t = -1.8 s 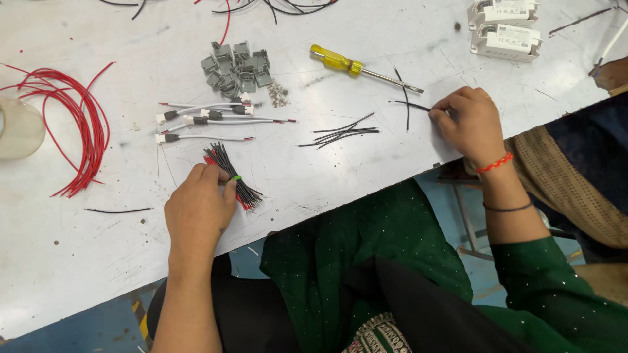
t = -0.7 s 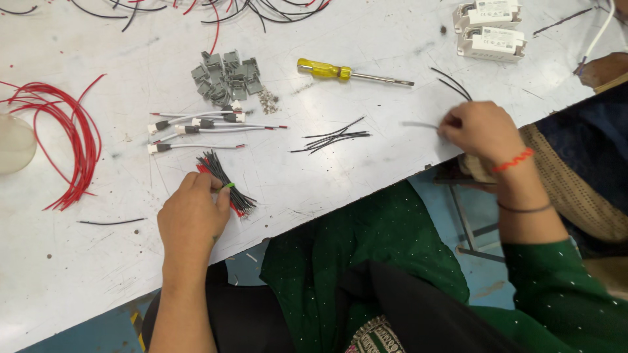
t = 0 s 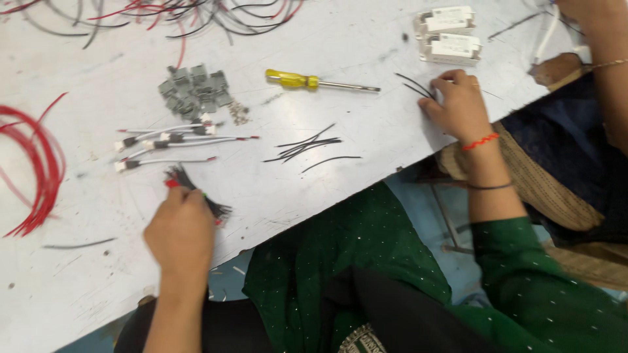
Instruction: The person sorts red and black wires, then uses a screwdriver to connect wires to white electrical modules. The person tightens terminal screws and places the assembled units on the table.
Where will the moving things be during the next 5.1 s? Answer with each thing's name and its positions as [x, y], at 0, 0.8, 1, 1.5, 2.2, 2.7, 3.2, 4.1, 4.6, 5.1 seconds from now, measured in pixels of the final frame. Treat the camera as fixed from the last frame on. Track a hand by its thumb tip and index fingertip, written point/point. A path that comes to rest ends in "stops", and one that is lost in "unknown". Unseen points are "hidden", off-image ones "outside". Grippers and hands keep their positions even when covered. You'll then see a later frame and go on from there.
red and black wire bundle with green band: [198, 193] [208, 194] [211, 191] [208, 193] [202, 189] [202, 189] [207, 188] [217, 191] [227, 198] [210, 211]
pair of short black wires: [421, 89] [329, 161] [232, 214] [221, 223] [219, 222] [217, 222] [230, 213] hidden hidden hidden
left hand: [195, 197]/[198, 196] [209, 198]/[202, 201] [205, 195]/[204, 198] [206, 195]/[200, 202] [202, 194]/[200, 201] [200, 195]/[200, 198] [205, 194]/[204, 198] [224, 194]/[220, 197] [231, 215]/[225, 200] [219, 219]/[212, 194]
right hand: [424, 101]/[433, 84] [342, 164]/[336, 150] [255, 205]/[250, 198] [244, 212]/[244, 207] [219, 210]/[220, 207] [228, 214]/[221, 196] [252, 199]/[248, 192] [235, 202]/[232, 198] [254, 213]/[247, 203] [236, 209]/[225, 199]

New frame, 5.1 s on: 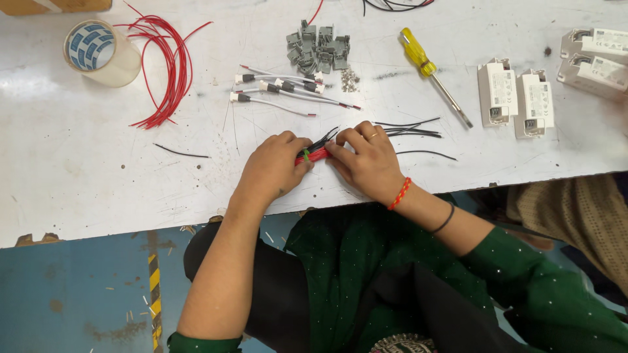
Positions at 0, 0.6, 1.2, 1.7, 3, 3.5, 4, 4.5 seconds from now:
red and black wire bundle with green band: [306, 155] [309, 154] [294, 151] [236, 141] stops
small bunch of red wires: hidden hidden [333, 156] [323, 149] [323, 144] stops
left hand: [310, 166]/[309, 142] [317, 160]/[312, 150] [303, 154]/[299, 149] [243, 151]/[236, 145] stops
right hand: [331, 159]/[328, 146] [321, 159]/[324, 151] [372, 151]/[369, 154] [350, 157]/[349, 159] [357, 143]/[354, 153] stops

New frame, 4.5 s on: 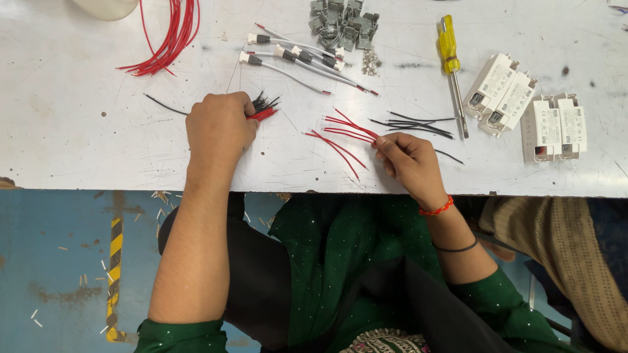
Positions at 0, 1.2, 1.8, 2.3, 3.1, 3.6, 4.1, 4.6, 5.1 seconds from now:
red and black wire bundle with green band: [249, 112] [250, 112] [257, 110] [267, 122] [272, 136] [272, 134] [271, 131] [270, 132] [281, 133]
small bunch of red wires: [349, 134] [348, 140] [349, 159] stops
short red wire: hidden [356, 131] [383, 134] [343, 117] [313, 109] [301, 105] [296, 106] [303, 101] [303, 106]
left hand: [253, 126]/[249, 117] [253, 126]/[249, 116] [267, 118]/[254, 88] [269, 144]/[261, 111] [269, 140]/[272, 138] [264, 140]/[264, 126] [261, 139]/[262, 123] [262, 138]/[261, 124] [284, 136]/[276, 128]
right hand: [382, 139]/[373, 148] [379, 141]/[370, 146] [396, 144]/[389, 137] [360, 108]/[368, 107] [329, 99]/[328, 93] [310, 94]/[312, 88] [297, 109]/[308, 98] [300, 111]/[310, 93] [294, 111]/[302, 105]

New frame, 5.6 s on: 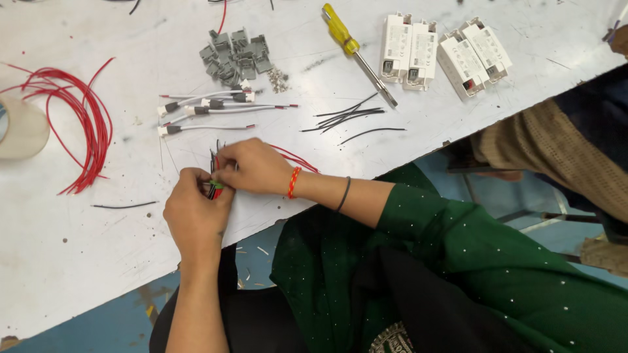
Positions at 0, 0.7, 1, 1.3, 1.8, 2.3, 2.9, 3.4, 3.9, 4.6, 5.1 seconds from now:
red and black wire bundle with green band: [215, 183] [161, 191] [159, 187] [159, 187] [153, 191] [146, 196] [136, 202] [152, 193] [111, 216] stops
short black wire: [125, 206] [125, 206] [125, 206] [93, 212] [173, 205] [153, 158] [145, 169] hidden hidden hidden hidden
white electrical module: [395, 48] [395, 48] [395, 48] [395, 48] [395, 48] [395, 48] [395, 48] [395, 48] [381, 50] [426, 3] [507, 108]
white electrical module: [421, 55] [421, 55] [421, 55] [421, 55] [421, 55] [421, 55] [421, 55] [421, 55] [406, 56] [444, 10] [450, 116]
left hand: [228, 184]/[208, 182] [178, 185]/[149, 180] [33, 217]/[17, 215] [114, 217]/[98, 208] [173, 191]/[174, 187] [159, 206]/[138, 195] [165, 201]/[147, 196] [172, 200]/[157, 197] [194, 190]/[169, 181] [261, 195]/[248, 176] [421, 199]/[398, 146]
right hand: [219, 175]/[224, 170] [420, 252]/[411, 222] [430, 229]/[414, 211] [381, 207]/[351, 205] [189, 215]/[181, 203] [160, 161]/[162, 157] [156, 182]/[165, 177] [156, 199]/[157, 176] [396, 42]/[406, 15] [447, 17]/outside [557, 121]/[447, 89]

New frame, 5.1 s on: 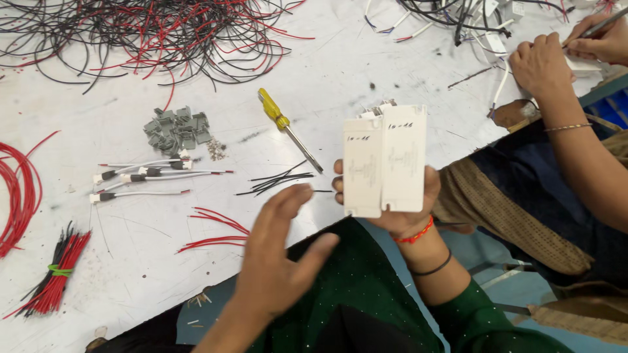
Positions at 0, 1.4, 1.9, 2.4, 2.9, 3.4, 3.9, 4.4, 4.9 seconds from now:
small bunch of black wires: [278, 180] [278, 180] [262, 185] [238, 187] [199, 217] [170, 223] [188, 211] [176, 221] [176, 221]
small bunch of red wires: [219, 231] [219, 231] [219, 231] [219, 231] [196, 226] [165, 234] [190, 220] [171, 234] [171, 234]
yellow-handled screwdriver: [286, 127] [286, 127] [286, 127] [286, 127] [286, 127] [286, 127] [280, 117] [321, 82] [328, 177]
white electrical module: [403, 159] [343, 206] [347, 200] [361, 191] [317, 212] [290, 208] [294, 200] stops
white electrical module: [362, 167] [334, 175] [343, 173] [356, 166] [308, 190] [274, 176] [268, 176] stops
short black wire: hidden hidden hidden hidden hidden hidden hidden [186, 200] [247, 217]
left hand: [332, 238]/[306, 193] [335, 195]/[324, 176] [308, 193]/[292, 163] [219, 188]/[227, 188] [191, 230]/[191, 224] [140, 229]/[134, 215] [183, 219]/[179, 216] [200, 215]/[204, 200] [255, 217]/[252, 217]
right hand: [434, 168]/[355, 145] [339, 225]/[340, 160] [343, 213]/[344, 156] [361, 209]/[356, 150] [323, 236]/[300, 177] [288, 182]/[274, 171] [266, 108]/[278, 91] [331, 75]/[326, 75] [329, 174]/[389, 104]

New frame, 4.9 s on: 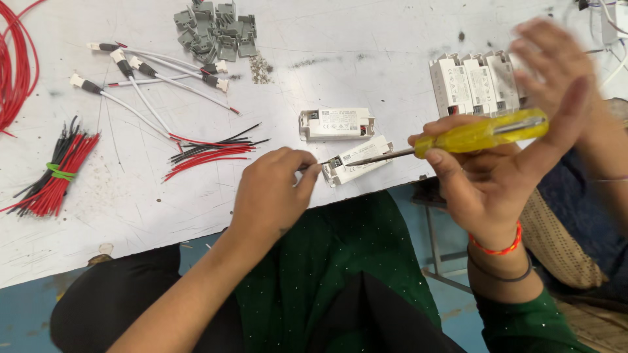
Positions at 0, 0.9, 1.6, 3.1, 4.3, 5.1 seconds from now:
yellow-handled screwdriver: [422, 148] [425, 147] [403, 151] [504, 151] [390, 144] [418, 150]
short black wire: [306, 167] [334, 165] [335, 166] [324, 156] [336, 158] [332, 171]
left hand: [317, 169]/[311, 168] [325, 176]/[331, 164] [326, 178]/[331, 169] [312, 162]/[314, 156] [325, 171]/[326, 163] [321, 181]/[324, 176]
right hand: [440, 149]/[577, 86] [440, 147]/[562, 80] [412, 155]/[509, 89] [533, 136]/outside [397, 143]/[481, 115] [432, 151]/[531, 141]

